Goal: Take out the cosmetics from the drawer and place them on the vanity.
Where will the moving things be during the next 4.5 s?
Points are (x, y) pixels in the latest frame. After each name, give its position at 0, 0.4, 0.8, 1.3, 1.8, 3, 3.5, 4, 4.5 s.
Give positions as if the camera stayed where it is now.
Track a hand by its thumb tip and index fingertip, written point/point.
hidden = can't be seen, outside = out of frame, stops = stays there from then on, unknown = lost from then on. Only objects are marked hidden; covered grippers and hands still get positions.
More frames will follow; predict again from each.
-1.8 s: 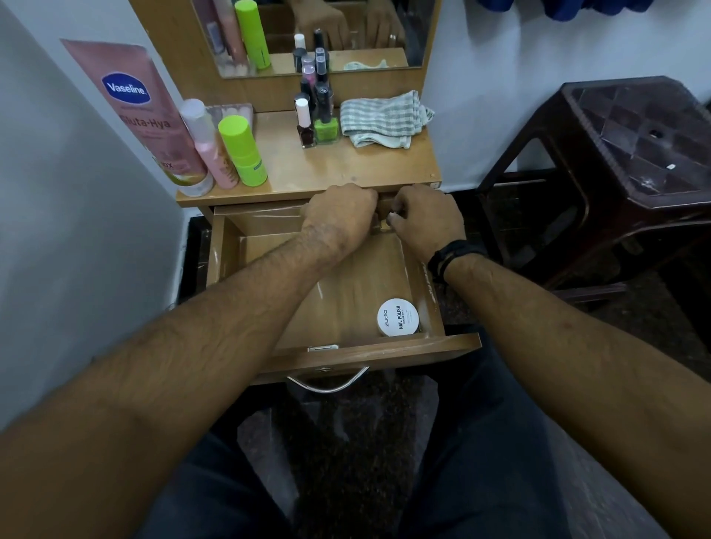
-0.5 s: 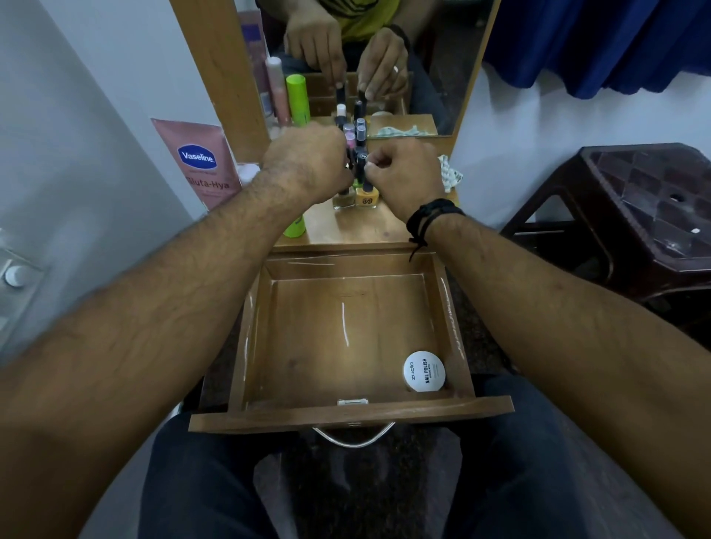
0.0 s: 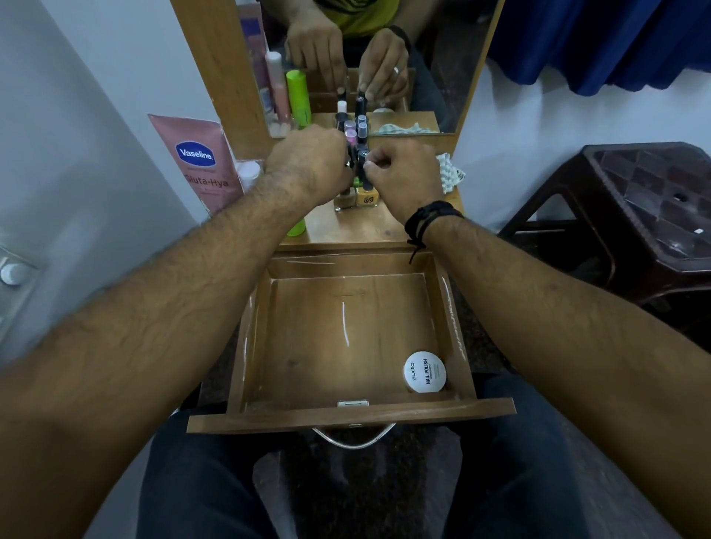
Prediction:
round white jar: (424, 372) (424, 372) (424, 372) (422, 378) (423, 373) (356, 221) (375, 209) (355, 223) (355, 223)
green and white checked rag: (449, 173) (449, 173) (449, 173) (449, 173) (449, 173) (449, 173) (449, 173) (427, 168) (472, 212)
left hand: (350, 169)/(337, 161) (348, 166)/(337, 154) (383, 225)/(371, 226) (409, 367)/(401, 372) (415, 366)/(409, 360) (351, 236)/(340, 222) (374, 214)/(374, 200) (411, 224)/(413, 193) (422, 232)/(421, 215)
right hand: (369, 163)/(365, 169) (369, 164)/(370, 167) (392, 237)/(392, 245) (409, 367)/(408, 348) (418, 360)/(415, 355) (357, 236)/(366, 212) (401, 224)/(401, 207) (415, 205)/(412, 177) (445, 232)/(442, 226)

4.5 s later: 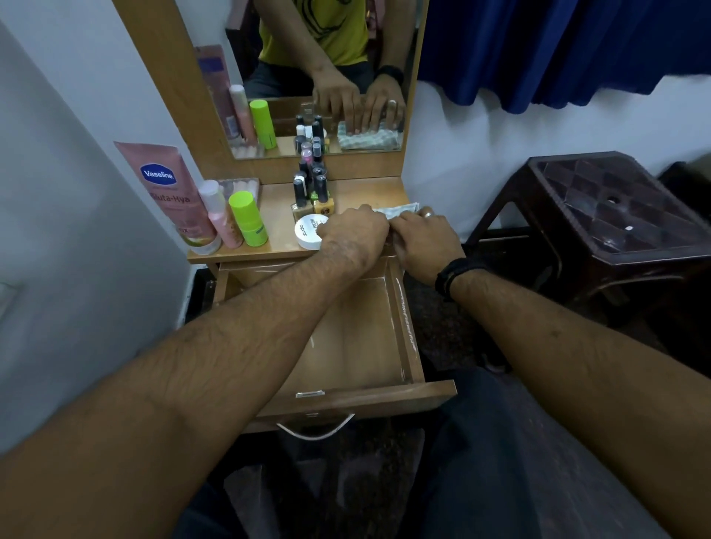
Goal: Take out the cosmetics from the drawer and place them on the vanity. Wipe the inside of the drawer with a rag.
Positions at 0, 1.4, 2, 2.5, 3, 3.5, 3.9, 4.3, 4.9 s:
green and white checked rag: (393, 213) (329, 281) (250, 307) (275, 298) (340, 291) (318, 343) (261, 317) (299, 383) (239, 392)
left hand: (371, 237)/(371, 223) (208, 325)/(202, 317) (215, 329)/(212, 325) (216, 332)/(216, 329) (215, 335)/(216, 335) (217, 333)/(217, 330) (216, 332)/(216, 332) (204, 330)/(208, 327) (209, 330)/(209, 330)
right hand: (392, 236)/(391, 231) (336, 290)/(338, 287) (249, 322)/(250, 311) (276, 311)/(283, 304) (337, 304)/(347, 294) (316, 345)/(309, 338) (260, 324)/(263, 318) (304, 371)/(283, 378) (234, 395)/(246, 400)

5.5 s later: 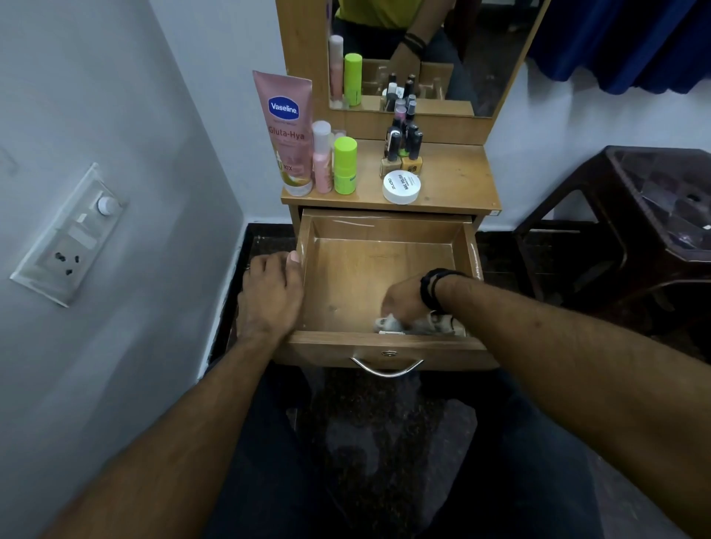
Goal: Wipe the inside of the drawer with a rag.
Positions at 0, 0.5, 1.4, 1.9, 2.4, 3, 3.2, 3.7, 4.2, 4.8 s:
green and white checked rag: (413, 326) (388, 322) (348, 318) (390, 322) (367, 323) (295, 313) (353, 324) (392, 323) (463, 328) (361, 267)
left hand: (292, 254)/(290, 257) (297, 255)/(292, 259) (302, 256)/(295, 262) (292, 253)/(290, 257) (265, 245)/(269, 249) (241, 240)/(256, 248) (266, 244)/(270, 254) (309, 274)/(301, 269) (307, 270)/(297, 265) (263, 245)/(265, 249)
right hand: (399, 325)/(398, 325) (388, 316)/(360, 315) (370, 326)/(349, 326) (401, 317)/(387, 314) (359, 314)/(364, 320) (302, 309)/(281, 305) (351, 312)/(322, 312) (391, 314)/(375, 317) (446, 322)/(426, 319) (368, 262)/(354, 263)

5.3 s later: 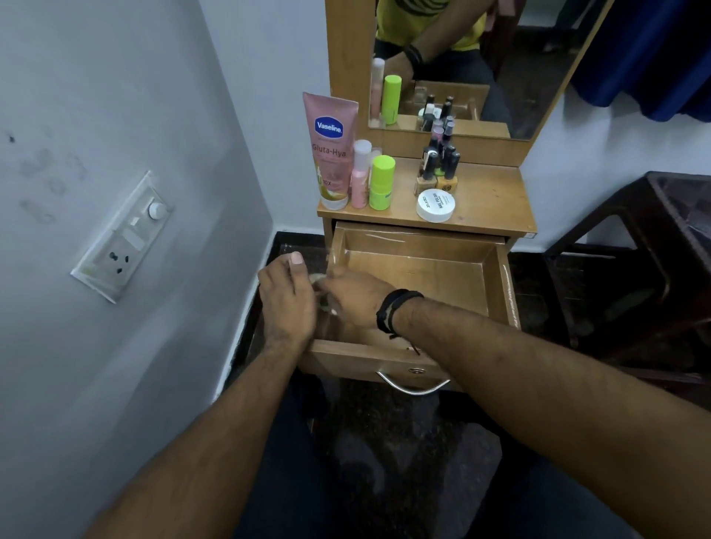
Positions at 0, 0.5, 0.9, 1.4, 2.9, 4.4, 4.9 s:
green and white checked rag: (323, 293) (333, 298) (331, 285) (333, 239) (351, 292) (372, 244) (345, 241)
left hand: (293, 256)/(296, 262) (300, 258)/(301, 262) (302, 258)/(304, 261) (303, 260)/(306, 262) (321, 263)/(315, 266) (325, 267)/(318, 268) (326, 268)/(319, 270)
right hand: (326, 299)/(320, 295) (326, 292)/(322, 298) (331, 285)/(314, 282) (330, 242)/(327, 229) (353, 295)/(344, 286) (393, 243)/(381, 246) (364, 227)/(357, 236)

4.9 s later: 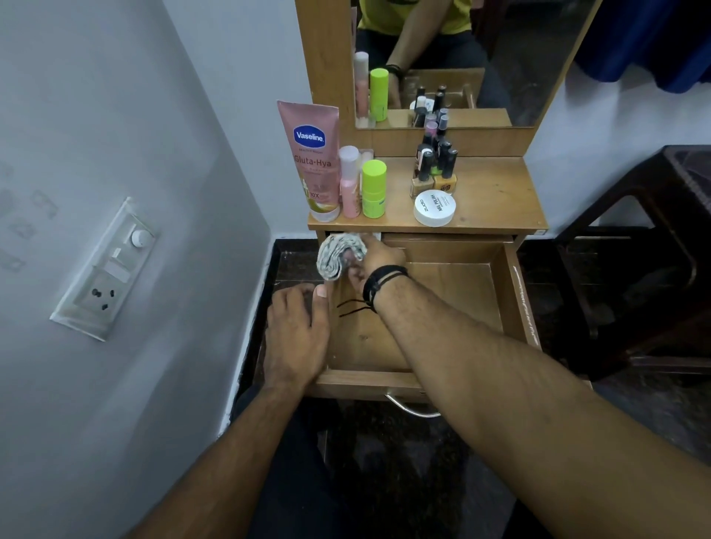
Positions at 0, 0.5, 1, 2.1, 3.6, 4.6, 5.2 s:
green and white checked rag: (341, 253) (446, 240) (397, 244) (369, 258) (496, 337) (532, 318) (528, 282)
right hand: (360, 236)/(353, 248) (468, 237)/(457, 244) (427, 236)/(409, 240) (370, 257)/(371, 251) (510, 347)/(502, 340) (545, 318)/(525, 311) (527, 282)/(530, 278)

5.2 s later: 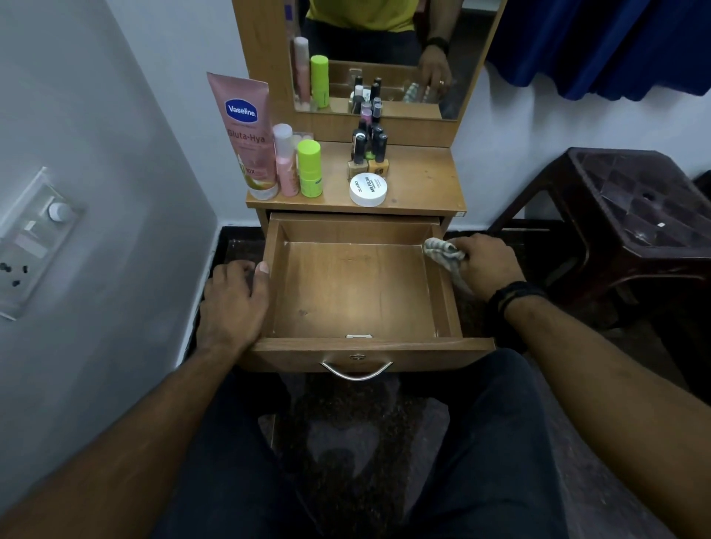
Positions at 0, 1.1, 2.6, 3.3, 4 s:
green and white checked rag: (447, 257) (442, 248) (304, 340) (438, 334) (348, 348)
left hand: (262, 265)/(253, 269) (265, 265)/(258, 269) (213, 246)/(241, 263) (245, 256)/(249, 267) (250, 262)/(246, 272)
right hand: (445, 256)/(449, 254) (443, 257)/(440, 248) (307, 375)/(301, 357) (455, 359)/(441, 340) (364, 384)/(344, 368)

